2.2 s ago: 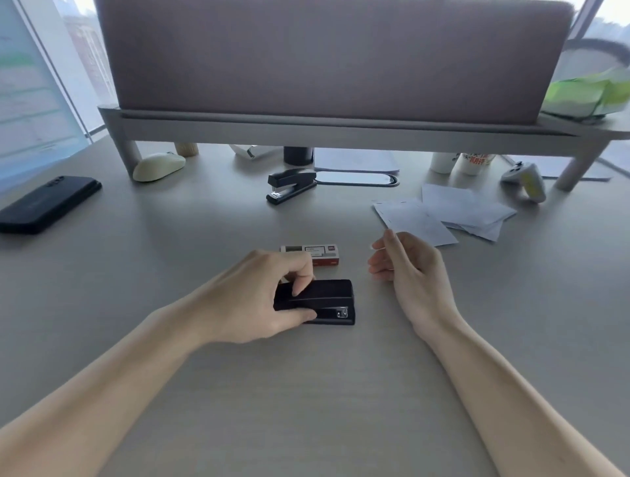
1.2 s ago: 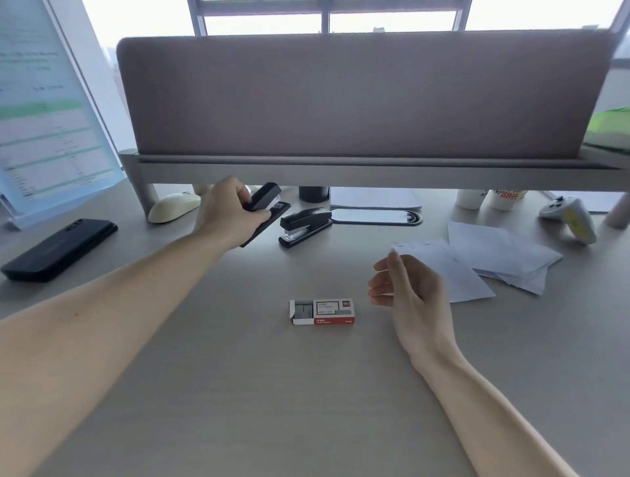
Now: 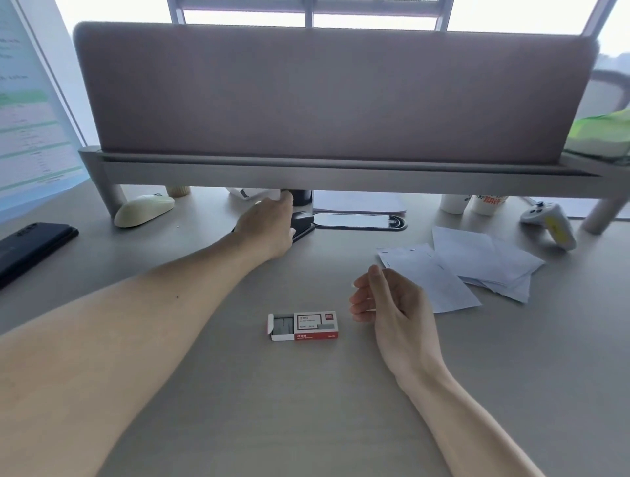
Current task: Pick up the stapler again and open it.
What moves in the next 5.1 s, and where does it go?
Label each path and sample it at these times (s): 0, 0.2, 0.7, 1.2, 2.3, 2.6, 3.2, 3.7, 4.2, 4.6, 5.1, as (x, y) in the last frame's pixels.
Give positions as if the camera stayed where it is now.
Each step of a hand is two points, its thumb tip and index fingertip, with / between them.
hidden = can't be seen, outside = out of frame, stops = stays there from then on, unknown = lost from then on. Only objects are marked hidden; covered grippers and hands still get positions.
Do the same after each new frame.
black stapler with flat top: (299, 225) (297, 220) (285, 225) (293, 444) (295, 440) (307, 418) (311, 423) (317, 418) (290, 428) (274, 428) (260, 413)
left hand: (292, 227)/(282, 212) (291, 219)/(281, 207) (293, 218)/(275, 196) (298, 432)/(280, 401) (309, 371)/(315, 387) (304, 434)/(312, 391) (335, 443)/(342, 397) (355, 436)/(346, 382) (286, 375)/(283, 358) (193, 359)/(211, 354) (119, 373)/(130, 376)
right hand: (376, 266)/(355, 293) (374, 267)/(353, 294) (387, 290)/(362, 317) (402, 334)/(375, 368) (397, 331)/(370, 363) (400, 330)/(365, 366) (327, 446)/(316, 380) (325, 444)/(320, 376) (315, 446)/(324, 386) (317, 442)/(327, 392) (321, 438)/(328, 395)

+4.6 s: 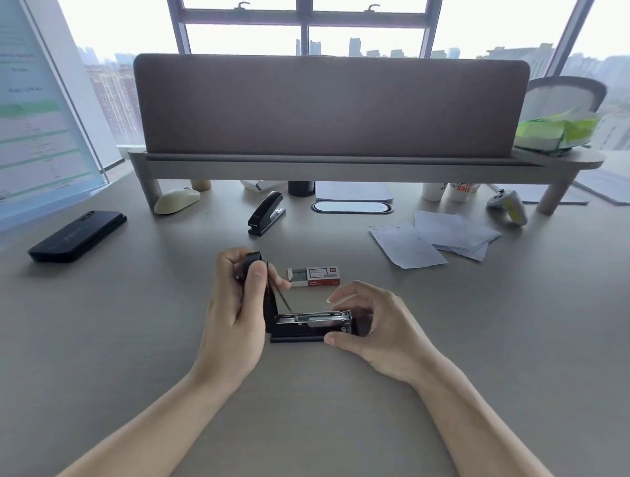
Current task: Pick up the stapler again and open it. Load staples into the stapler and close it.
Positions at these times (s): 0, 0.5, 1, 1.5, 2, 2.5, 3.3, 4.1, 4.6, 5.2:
strip of metal staples: hidden hidden hidden hidden hidden hidden hidden (340, 292) (347, 280) (340, 278)
left hand: (258, 263)/(264, 265) (197, 292)/(210, 286) (241, 258)/(250, 262) (294, 257)/(300, 264) (300, 273)/(304, 276) (300, 269)/(304, 271) (294, 267)/(296, 271) (342, 283)/(338, 287) (340, 287)/(349, 275) (345, 281)/(346, 273)
right hand: (327, 340)/(333, 308) (330, 339)/(334, 311) (329, 337)/(333, 306) (350, 288)/(339, 300) (354, 288)/(339, 299) (354, 288)/(339, 300) (355, 287)/(340, 299) (344, 295)/(343, 295) (351, 281)/(351, 285) (355, 277)/(350, 279)

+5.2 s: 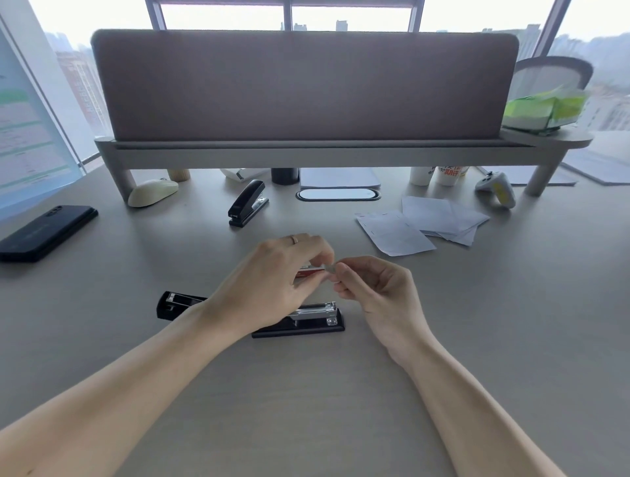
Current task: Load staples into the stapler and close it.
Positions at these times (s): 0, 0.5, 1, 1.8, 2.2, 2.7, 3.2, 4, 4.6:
black stapler with flat top: (281, 324) (295, 324) (297, 320) (297, 317) (295, 317) (280, 319) (276, 316) (290, 314) (309, 307)
strip of metal staples: (323, 269) (317, 307) (315, 309) (317, 313) (317, 313) hidden hidden hidden hidden
left hand: (328, 272)/(328, 264) (313, 309)/(317, 305) (316, 316)/(320, 309) (318, 320)/(323, 312) (316, 321)/(319, 309) (262, 334)/(256, 314) (239, 315)/(242, 296) (308, 302)/(304, 280) (326, 320)/(322, 297)
right hand: (339, 267)/(333, 269) (335, 318)/(325, 296) (333, 317)/(325, 292) (332, 319)/(323, 292) (332, 319)/(323, 292) (329, 318)/(322, 293) (329, 321)/(324, 294) (328, 320)/(324, 288) (323, 320)/(327, 278)

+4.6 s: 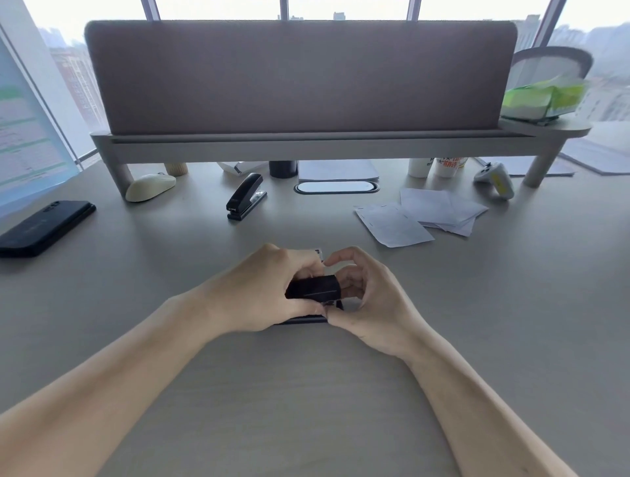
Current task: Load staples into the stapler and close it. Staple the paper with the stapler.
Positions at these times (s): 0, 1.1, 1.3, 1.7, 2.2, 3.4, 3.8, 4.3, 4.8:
black stapler with flat top: (308, 297) (322, 302) (325, 304) (324, 304) (315, 309) stops
small white paper with staples: (393, 225) (393, 225) (393, 225) (393, 225) (393, 225) (407, 215) (384, 254) (382, 313) (383, 329)
left hand: (325, 310)/(321, 288) (332, 254)/(309, 293) (330, 256)/(320, 293) (339, 258)/(307, 298) (394, 286)/(375, 261) (392, 220)/(370, 241) (350, 261)/(351, 268) (343, 270)/(363, 268) (330, 264)/(319, 292)
right hand: (322, 311)/(325, 268) (326, 313)/(326, 262) (327, 315)/(325, 261) (322, 311)/(326, 258) (410, 221)/(405, 233) (416, 236)/(412, 233) (393, 259)/(383, 253) (391, 261)/(385, 263) (384, 287)/(388, 281)

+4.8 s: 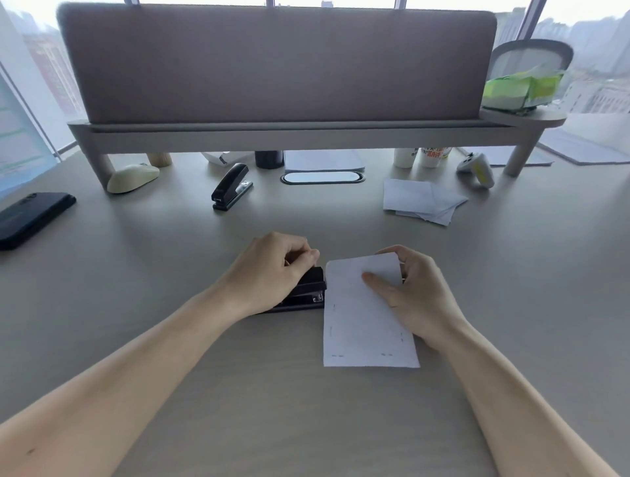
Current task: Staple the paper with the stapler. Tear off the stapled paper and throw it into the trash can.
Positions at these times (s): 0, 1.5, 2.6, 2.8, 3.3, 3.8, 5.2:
black stapler with flat top: (300, 293) (298, 300) (298, 305) (299, 305) (299, 305) (301, 307) (280, 291)
small white paper with staples: (366, 313) (357, 321) (357, 319) (357, 320) (358, 319) (357, 319) (392, 288)
left hand: (314, 251)/(304, 278) (341, 242)/(327, 260) (332, 239)/(326, 268) (329, 241)/(328, 268) (330, 241)/(327, 265) (327, 243)/(327, 266) (320, 207)/(319, 232)
right hand: (367, 273)/(370, 267) (353, 279)/(356, 272) (353, 279)/(358, 270) (354, 280)/(359, 273) (354, 280)/(358, 272) (354, 280)/(357, 271) (397, 249)/(398, 243)

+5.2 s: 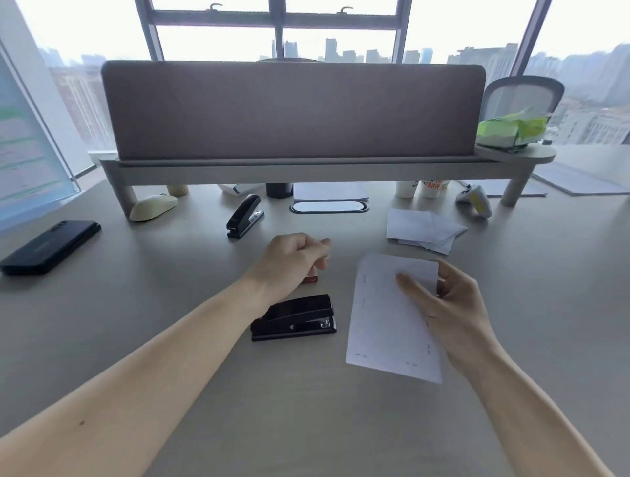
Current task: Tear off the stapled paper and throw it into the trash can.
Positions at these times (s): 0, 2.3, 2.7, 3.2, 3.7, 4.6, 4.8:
small white paper with staples: (396, 316) (338, 258) (417, 223) outside outside outside outside
left hand: (329, 240)/(327, 263) (321, 228)/(321, 236) (382, 189)/(390, 197) outside outside outside outside
right hand: (400, 279)/(400, 273) (335, 244)/(338, 240) (422, 279)/(429, 259) outside unknown

